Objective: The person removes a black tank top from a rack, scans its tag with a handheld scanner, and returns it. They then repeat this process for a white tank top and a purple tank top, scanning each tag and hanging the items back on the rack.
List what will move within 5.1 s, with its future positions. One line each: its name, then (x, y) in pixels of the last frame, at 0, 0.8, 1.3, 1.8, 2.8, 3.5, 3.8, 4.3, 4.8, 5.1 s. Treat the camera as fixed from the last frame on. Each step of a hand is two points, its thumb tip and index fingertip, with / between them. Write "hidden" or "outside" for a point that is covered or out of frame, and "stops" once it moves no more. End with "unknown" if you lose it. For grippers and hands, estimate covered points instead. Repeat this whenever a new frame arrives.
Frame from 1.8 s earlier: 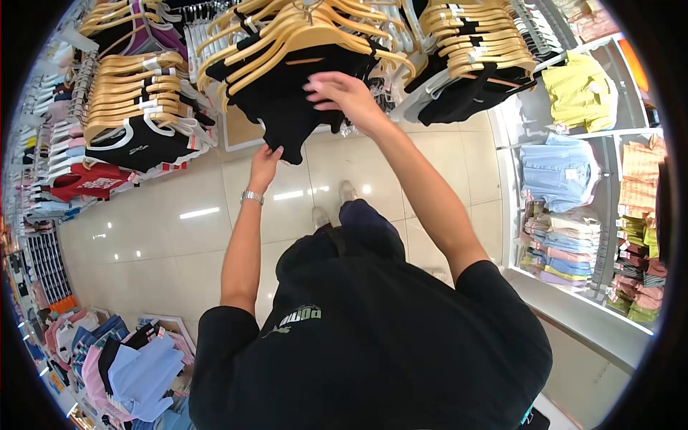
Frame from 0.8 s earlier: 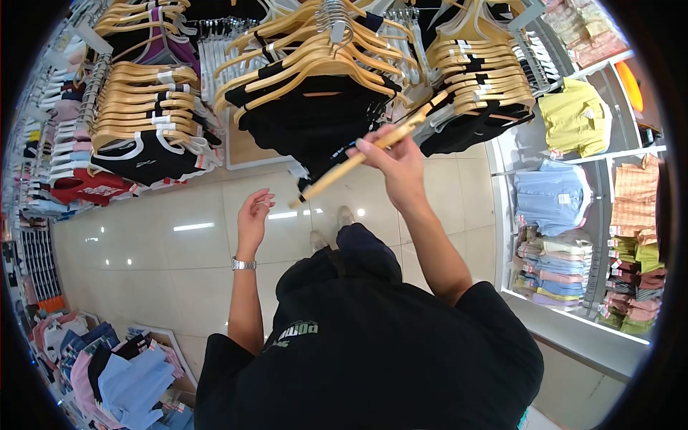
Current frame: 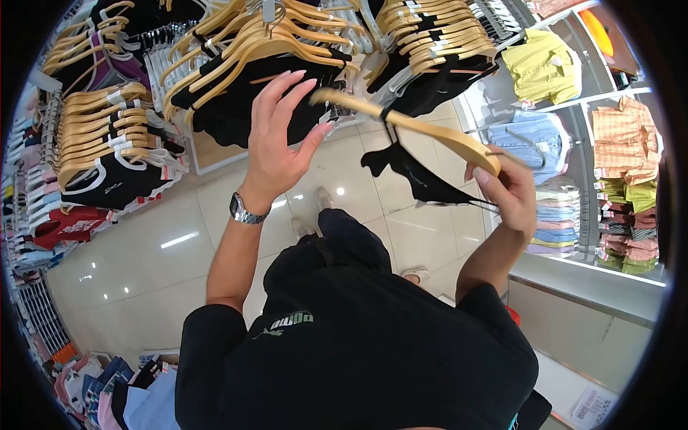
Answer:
black tank top: (419, 177) (286, 120) (281, 116) stops
wooden hanger of the black top: (457, 142) (278, 55) (253, 58) (253, 58) (253, 58) (253, 58) (253, 58) hidden hidden hidden
black handheld barcode scanner: hidden hidden (356, 208) (359, 191) (363, 158) (399, 147) (413, 135) (381, 131) stops
left hand: (327, 123)/(314, 83) (219, 120)/(214, 114) (219, 145)/(195, 142) (302, 219)/(297, 207) (372, 200)/(359, 181) (337, 119)/(334, 125) (346, 139)/(341, 136) (334, 152)/(332, 149) stops
right hand: (478, 175)/(469, 153) (279, 49)/(286, 56) (363, 120)/(368, 128) (361, 233)/(360, 240) (355, 184)/(354, 181) (395, 174)/(394, 161) (395, 158)/(399, 153) (360, 161)/(362, 145) stops

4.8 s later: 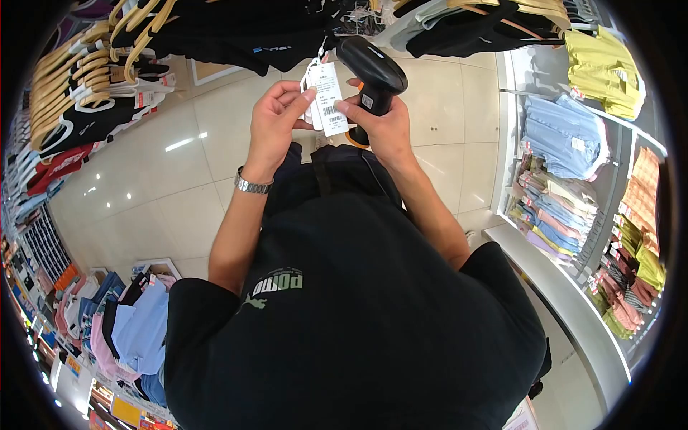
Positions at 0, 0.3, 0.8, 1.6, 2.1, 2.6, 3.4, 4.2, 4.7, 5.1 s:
black handheld barcode scanner: (372, 73) (372, 75) (371, 78) (386, 86) (374, 95) (372, 90) (377, 85) (362, 131) (363, 133) (365, 137)
left hand: (310, 92)/(310, 89) (308, 94)/(309, 90) (319, 104)/(311, 84) (307, 96)/(323, 92) (333, 107)/(321, 94) (334, 111)/(314, 98) (324, 92)/(330, 84) (319, 87)/(320, 78) (318, 90)/(321, 80) (315, 89)/(317, 83)
right hand: (342, 106)/(350, 84) (343, 107)/(350, 86) (340, 109)/(351, 90) (381, 91)/(365, 80) (374, 99)/(351, 92) (363, 100)/(354, 92) (359, 112)/(368, 102) (358, 157)/(363, 145) (360, 160)/(365, 148) (361, 163)/(367, 149)

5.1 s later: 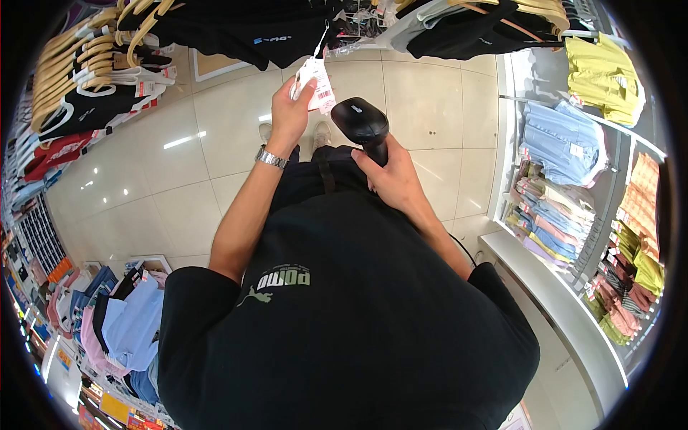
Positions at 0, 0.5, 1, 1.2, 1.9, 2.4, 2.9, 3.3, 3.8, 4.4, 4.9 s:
black tank top: (249, 32) (249, 32) (249, 32) (249, 32) (248, 18) (246, 50) (363, 24) (413, 59) (472, 47) outside outside
wooden hanger of the black top: hidden hidden outside outside outside outside (394, 14) (525, 86) (585, 80) (578, 18) outside
black handheld barcode scanner: (362, 125) (364, 126) (406, 84) (434, 59) outside outside (512, 65) (589, 158) (636, 157) hidden hidden
bunch of wooden hangers with black tops: (138, 13) (138, 13) (138, 13) (138, 13) (138, 13) (138, 13) (138, 13) (138, 13) outside outside outside
left hand: (315, 81)/(317, 76) (315, 81)/(317, 76) (313, 85)/(311, 76) (284, 62)/(281, 50) outside outside outside unknown
right hand: (358, 153)/(365, 141) (359, 155)/(367, 144) (386, 115)/(398, 96) (395, 76)/(407, 76) outside (370, 22)/outside (446, 65)/(467, 38) (532, 138)/(559, 119) (584, 131)/(608, 121) unknown

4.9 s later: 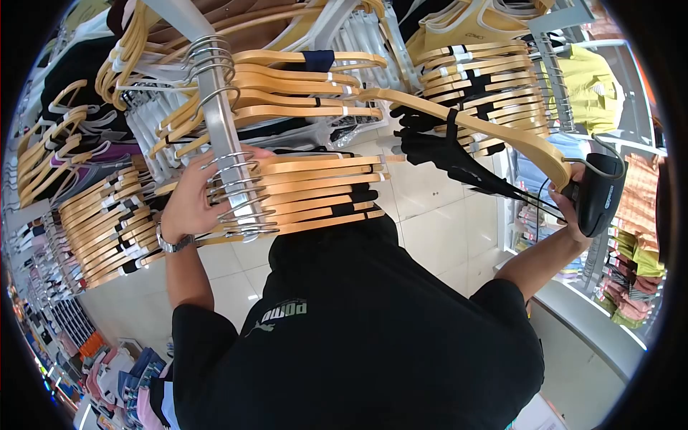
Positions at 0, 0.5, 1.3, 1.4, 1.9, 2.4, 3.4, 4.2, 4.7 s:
black tank top: (451, 158) (443, 168) (326, 153) (308, 151) (287, 155) hidden hidden hidden hidden
wooden hanger of the black top: (541, 153) (515, 140) (346, 129) (328, 128) (271, 141) (263, 144) (264, 141) (255, 153) (263, 149)
black handheld barcode scanner: (598, 195) (590, 174) (413, 101) (392, 98) (323, 111) (315, 108) (305, 111) (363, 92) (456, 88)
left hand: (247, 197)/(258, 157) (230, 200)/(253, 152) (230, 202)/(254, 161) (228, 203)/(252, 160) (224, 196)/(215, 127) (222, 172)/(220, 150) (229, 182)/(233, 159) (221, 152)/(231, 154) (251, 149)/(274, 138)
right hand: (553, 195)/(568, 173) (535, 183)/(554, 157) (417, 148)/(393, 79) (400, 138)/(375, 78) (336, 148)/(321, 105) (329, 146)/(305, 100) (317, 151)/(295, 108) (352, 130)/(354, 81) (423, 123)/(411, 90)

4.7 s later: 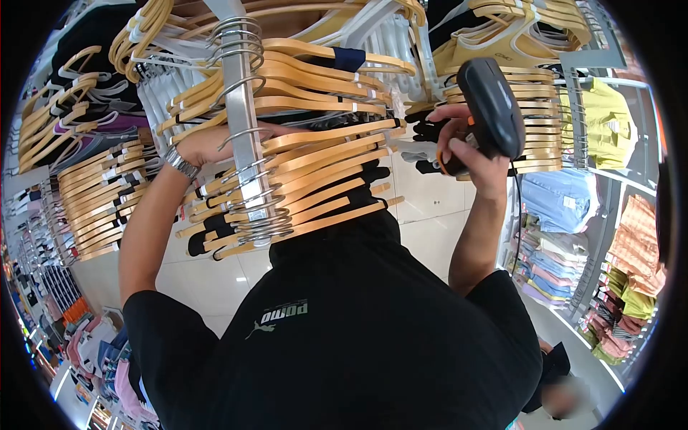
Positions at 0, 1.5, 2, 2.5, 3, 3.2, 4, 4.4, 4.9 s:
black handheld barcode scanner: (487, 113) (330, 93) (391, 91) (492, 139) (527, 204) (537, 236) (539, 305) (538, 345) (541, 339)
white tank top: (312, 120) hidden (305, 118) (338, 127) (415, 168) (417, 191) (453, 268) (457, 287) (442, 304)
wooden hanger of the white top: (277, 104) (272, 109) (289, 89) (398, 108) (465, 158) (499, 183) (512, 243) (534, 298) (518, 339)
bunch of wooden hangers with black tops: (285, 188) (286, 200) (288, 193) (285, 178) (285, 174) stops
left hand: (266, 141)/(291, 132) (279, 157)/(295, 147) (261, 165)/(267, 156) (251, 166)/(253, 150) (224, 146)/(235, 135) (186, 179)/(189, 164) (422, 215)/(432, 205) (444, 273)/(457, 258) (426, 270)/(428, 263)
right hand: (449, 143)/(442, 106) (349, 120)/(350, 95) (383, 117)/(393, 84) (465, 150)/(486, 131) (503, 197)/(509, 191) (508, 219)/(516, 216) (513, 281)/(517, 280) (512, 313)/(513, 326) (508, 312)/(514, 326)

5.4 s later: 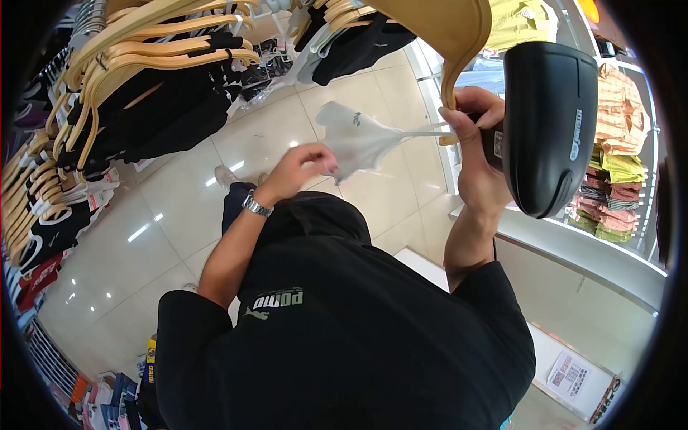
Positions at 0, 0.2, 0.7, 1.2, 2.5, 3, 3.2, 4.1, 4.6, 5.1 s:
black handheld barcode scanner: (546, 129) (550, 146) (532, 169) (513, 157) (540, 147) (487, 142) (478, 146) (352, 137) (351, 103) (242, 42)
white tank top: (360, 140) (344, 148) (324, 168) (317, 166) (325, 161) (288, 180) (273, 182) (227, 214) (197, 200) (160, 183)
wooden hanger of the white top: (446, 21) (441, 28) (421, 47) (386, 45) (426, 50) (369, 54) (347, 60) (221, 153) (206, 126) (136, 99)
left hand: (331, 165)/(332, 160) (315, 103)/(313, 101) (296, 153)/(293, 160) (281, 167)/(283, 156) (312, 176)/(300, 174) (214, 172)/(230, 176) (177, 169)/(193, 181) (116, 240)/(114, 212) (115, 228)/(106, 211) (80, 211)/(83, 201)
right hand: (443, 109)/(477, 124) (437, 123)/(471, 135) (426, 150)/(458, 158) (405, 147)/(431, 156) (401, 134)/(438, 145) (408, 143)/(430, 157) (407, 150)/(419, 156) (339, 163)/(346, 116) (331, 130)/(334, 108) (239, 90)/(242, 65)

